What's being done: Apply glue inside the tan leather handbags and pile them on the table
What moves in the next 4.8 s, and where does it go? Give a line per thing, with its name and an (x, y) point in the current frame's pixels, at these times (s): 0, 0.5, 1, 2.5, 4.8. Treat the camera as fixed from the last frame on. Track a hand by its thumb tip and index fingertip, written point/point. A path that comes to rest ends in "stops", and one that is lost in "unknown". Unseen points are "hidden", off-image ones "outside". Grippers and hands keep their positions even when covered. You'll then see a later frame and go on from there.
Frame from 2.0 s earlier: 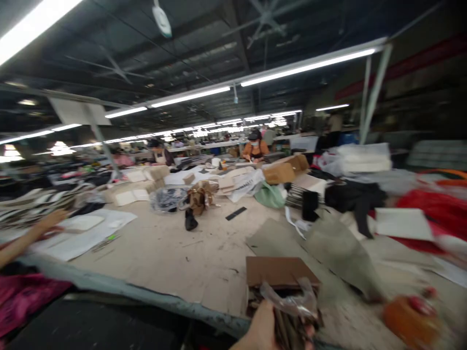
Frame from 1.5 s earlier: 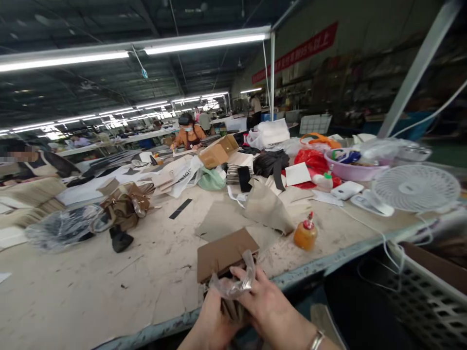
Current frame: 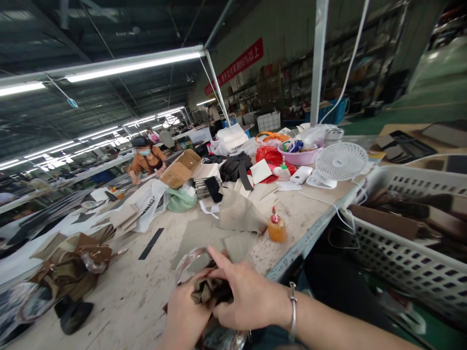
tan leather handbag with olive lining: (208, 297) (189, 300) (170, 305) (195, 333) (199, 340)
amber glue bottle with red nozzle: (277, 229) (277, 229) (276, 226) (286, 297) (272, 312)
left hand: (210, 292)/(216, 273) (176, 297)/(173, 294) (149, 284)/(145, 284) (164, 341)/(168, 326) outside/(182, 341)
right hand: (222, 313)/(208, 249) (289, 234)/(303, 210) (270, 235)/(276, 217) (292, 309)/(282, 283) (289, 314)/(272, 314)

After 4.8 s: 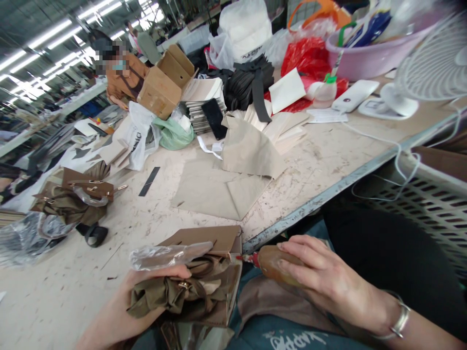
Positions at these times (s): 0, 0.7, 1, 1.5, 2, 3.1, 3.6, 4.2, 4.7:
tan leather handbag with olive lining: (197, 277) (201, 250) (204, 241) (204, 240) (204, 242) (206, 234) (206, 234) (212, 227) (212, 225)
amber glue bottle with red nozzle: (281, 263) (279, 246) (281, 248) (282, 248) (281, 243) (282, 233) (283, 231) (279, 220) (280, 228)
left hand: (168, 292)/(180, 278) (185, 241)/(191, 232) (195, 225)/(199, 217) (194, 224)/(198, 216) (194, 225)/(199, 218) (198, 219)/(203, 211) (196, 219)/(203, 209) (203, 211)/(205, 202) (205, 209)/(206, 202)
right hand: (302, 270)/(282, 268) (303, 255)/(279, 246) (301, 255)/(278, 246) (303, 256)/(280, 246) (303, 253)/(281, 243) (294, 239)/(281, 230) (292, 238)/(284, 229) (294, 228)/(280, 221) (290, 234)/(279, 226)

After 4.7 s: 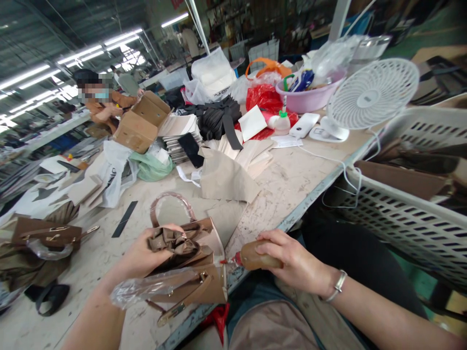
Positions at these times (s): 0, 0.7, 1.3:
amber glue bottle with red nozzle: (258, 256) (255, 244) (255, 232)
left hand: (179, 249)/(183, 240) (181, 246)/(183, 237) (176, 240)/(179, 227)
right hand: (269, 261)/(257, 254) (272, 250)/(256, 246) (267, 237)/(254, 232)

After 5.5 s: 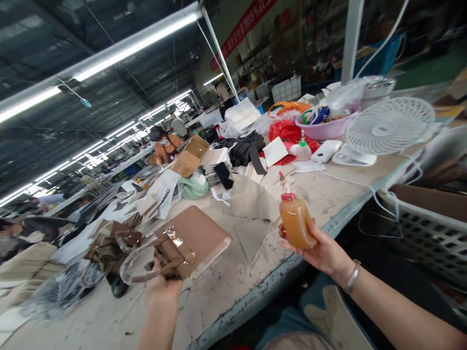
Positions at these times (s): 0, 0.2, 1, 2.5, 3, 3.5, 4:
tan leather handbag with olive lining: (190, 243) (206, 255) (228, 268) (232, 272) (230, 274) (231, 269) (233, 265)
amber glue bottle with red nozzle: (296, 221) (276, 256) (264, 271) (262, 289) stops
left hand: (164, 259)/(169, 247) (185, 272)/(184, 256) (220, 302)/(229, 291) (217, 321)/(219, 318) (217, 330)/(220, 328) (235, 304)/(247, 314) (236, 282)/(257, 302)
right hand: (308, 222)/(287, 221) (292, 256)/(268, 254) (272, 274)/(261, 268) (267, 296)/(258, 282) (266, 295)/(257, 281) stops

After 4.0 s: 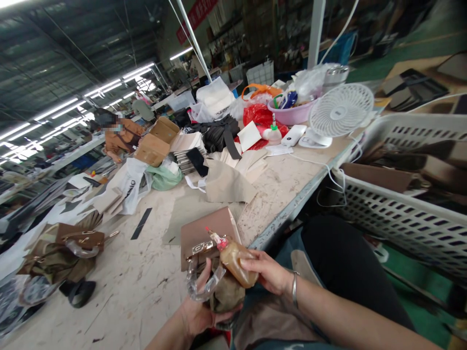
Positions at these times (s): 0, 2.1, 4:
tan leather handbag with olive lining: (210, 248) hidden (195, 278)
amber glue bottle with red nozzle: (238, 262) (274, 304) (273, 305)
right hand: (243, 266)/(234, 259) (277, 320)/(264, 288) (276, 316)/(264, 292)

